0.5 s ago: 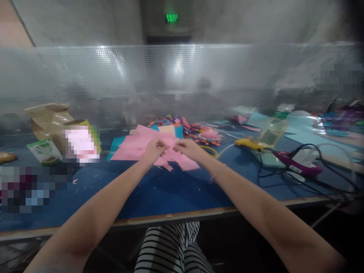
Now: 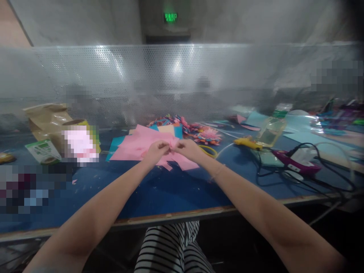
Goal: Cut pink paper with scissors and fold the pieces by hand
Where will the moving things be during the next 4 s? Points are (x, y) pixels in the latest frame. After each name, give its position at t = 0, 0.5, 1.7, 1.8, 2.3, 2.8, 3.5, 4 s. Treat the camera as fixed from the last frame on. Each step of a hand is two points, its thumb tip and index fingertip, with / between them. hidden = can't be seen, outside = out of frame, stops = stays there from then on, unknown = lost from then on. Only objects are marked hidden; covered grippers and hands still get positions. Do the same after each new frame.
left hand: (170, 147)/(170, 147) (171, 148)/(169, 146) (163, 147)/(169, 147) (164, 147)/(170, 147) (167, 148)/(167, 144) (171, 146)/(169, 146) (175, 150)/(172, 151) (172, 145)/(170, 145)
right hand: (172, 148)/(176, 151) (174, 148)/(178, 148) (176, 144)/(175, 142) (175, 143)/(174, 141) (173, 145)/(174, 142) (173, 148)/(172, 142) (175, 145)/(173, 139) (173, 148)/(171, 143)

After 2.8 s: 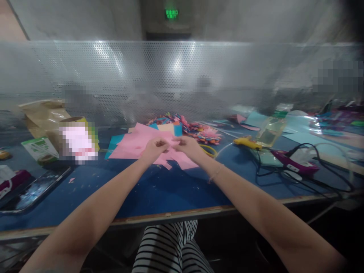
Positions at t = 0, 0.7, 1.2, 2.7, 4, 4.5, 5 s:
left hand: (170, 145)/(168, 145) (175, 149)/(171, 150) (172, 144)/(170, 143) (175, 148)/(172, 149) (173, 146)/(173, 148) (176, 149)/(172, 150) (174, 150)/(174, 151)

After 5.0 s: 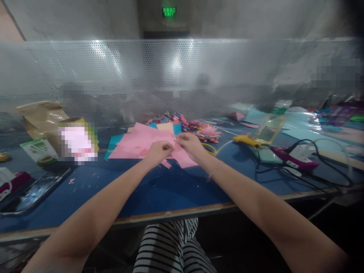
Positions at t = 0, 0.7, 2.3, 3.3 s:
scissors with red and yellow handles: (208, 148) (208, 148) (179, 147) (177, 150)
small pink paper piece: (174, 142) (172, 145) (157, 133) (160, 137)
left hand: (173, 149)/(173, 150) (171, 146)/(174, 145) (157, 131)/(156, 135) (159, 132)/(159, 135)
right hand: (174, 141)/(176, 139) (173, 148)/(172, 146) (173, 145)/(176, 146) (169, 148)/(175, 149)

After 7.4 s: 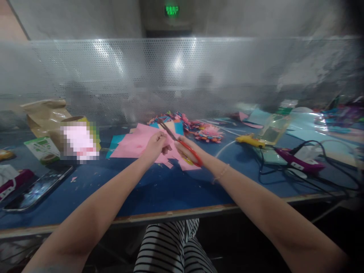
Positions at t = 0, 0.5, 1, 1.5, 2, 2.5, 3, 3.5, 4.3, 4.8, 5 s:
scissors with red and yellow handles: hidden (188, 145) (200, 152) (211, 148) stops
small pink paper piece: (167, 139) (165, 137) (169, 140) (175, 142) (174, 141) (174, 142) (176, 142) (172, 144) (173, 142) stops
left hand: (167, 136)/(167, 140) (167, 135)/(166, 140) (170, 141)/(168, 142) (172, 144)/(171, 144) (174, 145)/(171, 143) (173, 148)/(174, 151) (173, 149)/(172, 152) (171, 146)/(171, 149) (171, 147)/(173, 143) (174, 146)/(173, 141) (174, 145)/(172, 142)

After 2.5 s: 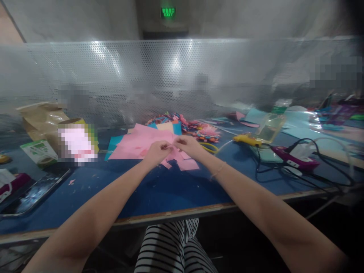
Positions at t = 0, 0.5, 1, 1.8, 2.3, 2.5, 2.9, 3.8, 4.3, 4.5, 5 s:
left hand: (171, 148)/(172, 151) (171, 150)/(170, 153) (169, 147)/(169, 150) (169, 147)/(171, 144) (172, 146)/(171, 142) (172, 145)/(170, 142) (172, 146)/(169, 143) (174, 147)/(170, 144) (173, 148)/(170, 144) (173, 149)/(170, 144) (171, 146)/(170, 147)

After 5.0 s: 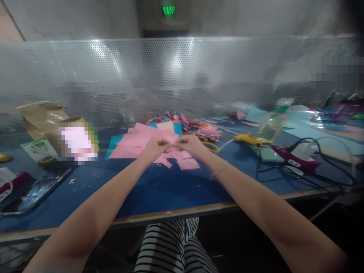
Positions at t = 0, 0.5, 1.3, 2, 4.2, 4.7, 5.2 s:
scissors with red and yellow handles: (209, 146) (209, 146) (199, 149) (192, 143) (179, 148) (188, 143) (193, 145)
small pink paper piece: (173, 143) (168, 139) (164, 139) (160, 136) (160, 134) (160, 135) (164, 141)
left hand: (171, 145)/(171, 146) (165, 140)/(165, 142) (166, 139)/(163, 142) (162, 135)/(161, 137) (159, 129)/(158, 133) (162, 132)/(161, 135) (166, 140)/(164, 142)
right hand: (173, 145)/(173, 145) (179, 139)/(180, 141) (196, 149)/(199, 148) (183, 136)/(183, 139) (171, 144)/(174, 150) (180, 141)/(183, 142) unknown

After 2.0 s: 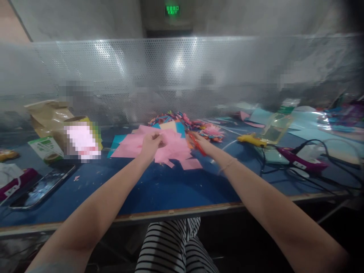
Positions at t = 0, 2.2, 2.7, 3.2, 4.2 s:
scissors with red and yellow handles: (195, 143) (182, 147) (190, 143) (195, 144) (207, 147)
small pink paper piece: (163, 135) (163, 134) (163, 135) (167, 140) (174, 143)
left hand: (165, 135)/(163, 137) (162, 128)/(160, 132) (165, 131)/(164, 135) (169, 140)/(167, 141) (174, 145)/(169, 146)
right hand: (185, 136)/(185, 139) (174, 144)/(177, 149) (182, 140)/(186, 142) unknown

